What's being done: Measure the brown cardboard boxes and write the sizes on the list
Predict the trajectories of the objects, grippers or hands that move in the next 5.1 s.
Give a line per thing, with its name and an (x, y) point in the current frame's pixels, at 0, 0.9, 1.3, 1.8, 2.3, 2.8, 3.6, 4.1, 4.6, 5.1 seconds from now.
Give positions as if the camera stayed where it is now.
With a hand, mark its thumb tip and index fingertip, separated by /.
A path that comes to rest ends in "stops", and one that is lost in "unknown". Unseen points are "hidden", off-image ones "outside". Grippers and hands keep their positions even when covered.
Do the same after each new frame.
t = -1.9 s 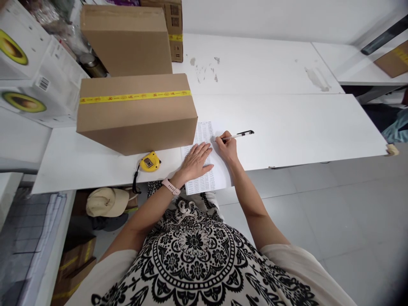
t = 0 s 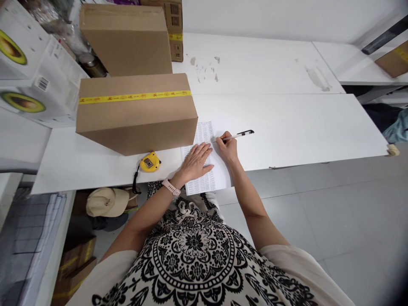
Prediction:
black and clear pen: (235, 136) (236, 136) (235, 136) (235, 136) (218, 147) (205, 151) stops
yellow tape measure: (150, 162) (150, 162) (150, 162) (150, 162) (150, 162) (152, 164) (167, 192) (116, 188) (83, 168) (67, 130)
brown cardboard box with yellow tape: (138, 112) (138, 112) (138, 112) (138, 112) (138, 112) (138, 112) (138, 112) (138, 112) (145, 123) (155, 123)
left hand: (212, 165)/(213, 149) (212, 165)/(211, 149) (212, 165)/(212, 150) (212, 165)/(212, 150) (208, 164)/(210, 155) (159, 169)/(146, 158) (172, 202)/(173, 176) (126, 194)/(116, 162) (87, 176)/(97, 147) (66, 134)/(87, 134)
right hand: (217, 139)/(221, 142) (219, 138)/(222, 142) (219, 138)/(222, 142) (219, 138)/(223, 142) (220, 139)/(214, 133) (224, 140)/(220, 127) (172, 185)/(177, 183) (202, 150)/(204, 136) (195, 138)/(193, 124) (198, 96)/(201, 97)

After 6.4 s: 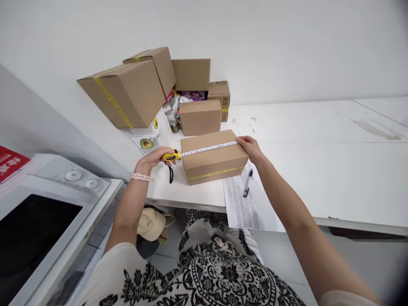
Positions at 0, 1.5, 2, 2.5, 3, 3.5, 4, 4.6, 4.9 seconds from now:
yellow tape measure: (171, 156) (171, 152) (171, 152) (169, 148) (224, 210) (234, 203) (228, 194) (226, 188) (226, 187)
left hand: (175, 153)/(179, 157) (175, 148)/(177, 154) (175, 148)/(177, 154) (174, 146)/(175, 149) (231, 205)/(228, 181) (241, 191)/(235, 188) (235, 181)/(226, 172) (229, 174)/(223, 166) (228, 174)/(223, 166)
right hand: (236, 139)/(238, 141) (236, 142)/(240, 145) (236, 142)/(241, 147) (241, 132)/(246, 139) (214, 125)/(221, 130) (211, 132)/(215, 135) stops

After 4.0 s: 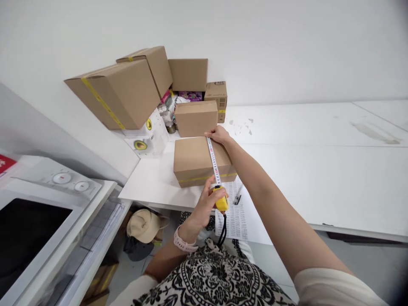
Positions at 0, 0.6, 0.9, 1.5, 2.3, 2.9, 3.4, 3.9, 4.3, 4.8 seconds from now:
yellow tape measure: (221, 199) (219, 192) (219, 192) (219, 191) (217, 189) (195, 219) (173, 190) (147, 173) (147, 171) (141, 187)
brown cardboard box with yellow tape: (203, 162) (203, 162) (203, 162) (203, 162) (203, 162) (203, 162) (202, 161) (187, 162) (188, 163) (190, 165)
left hand: (225, 188)/(219, 176) (220, 180)/(215, 170) (219, 180)/(215, 170) (220, 181)/(215, 170) (215, 178)/(215, 169) (196, 226)/(201, 213) (170, 186)/(173, 177) (148, 172)/(149, 163) (143, 169)/(149, 159) (138, 181)/(146, 175)
right hand: (205, 135)/(209, 138) (205, 135)/(209, 137) (205, 135)/(209, 138) (206, 135)/(209, 137) (207, 132)/(210, 135) (259, 178)/(253, 176) (232, 176)/(229, 170) (224, 186)/(223, 179) (215, 184)/(219, 168) (226, 155)/(229, 149)

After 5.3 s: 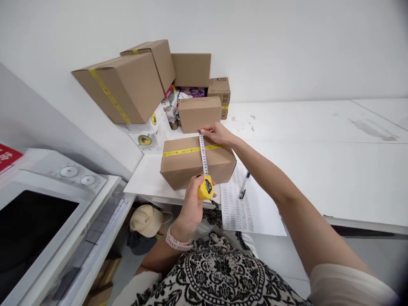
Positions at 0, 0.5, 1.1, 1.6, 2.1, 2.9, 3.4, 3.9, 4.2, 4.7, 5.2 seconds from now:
black and clear pen: (245, 185) (245, 185) (245, 185) (245, 185) (245, 185) (245, 185) (245, 185) (245, 185) (245, 185) (249, 184) (290, 174)
yellow tape measure: (205, 188) (214, 190) (208, 192) (207, 189) (207, 190) (211, 190) (211, 188) (217, 199) (240, 214) (217, 186) (213, 175)
left hand: (203, 175)/(205, 178) (211, 175)/(213, 176) (206, 177)/(208, 171) (206, 175)/(206, 170) (206, 175)/(206, 170) (209, 175)/(209, 170) (209, 173)/(209, 169) (222, 200)/(221, 182) (244, 229)/(234, 183) (220, 190)/(221, 174) (215, 178)/(216, 167)
right hand: (201, 131)/(198, 134) (200, 136)/(199, 138) (200, 136)/(200, 138) (200, 135)/(200, 138) (201, 135)/(200, 138) (201, 136)/(200, 138) (200, 136)/(200, 139) (246, 127)/(240, 127) (251, 204)/(244, 200) (245, 178)/(249, 177) (273, 173)/(266, 165)

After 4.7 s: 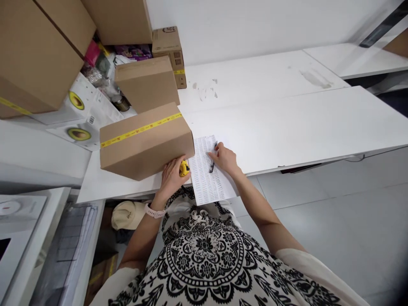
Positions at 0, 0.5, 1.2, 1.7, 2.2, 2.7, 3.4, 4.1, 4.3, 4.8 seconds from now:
black and clear pen: (214, 159) (246, 143) (238, 145) (238, 148) (237, 146) stops
yellow tape measure: (184, 169) (179, 157) (176, 158) stops
left hand: (188, 172)/(186, 156) (182, 161)/(181, 149) (217, 170)/(216, 156) stops
right hand: (211, 153)/(215, 150) (233, 143)/(227, 136) (218, 143)/(221, 148) (219, 146)/(224, 148) (219, 148)/(224, 152) stops

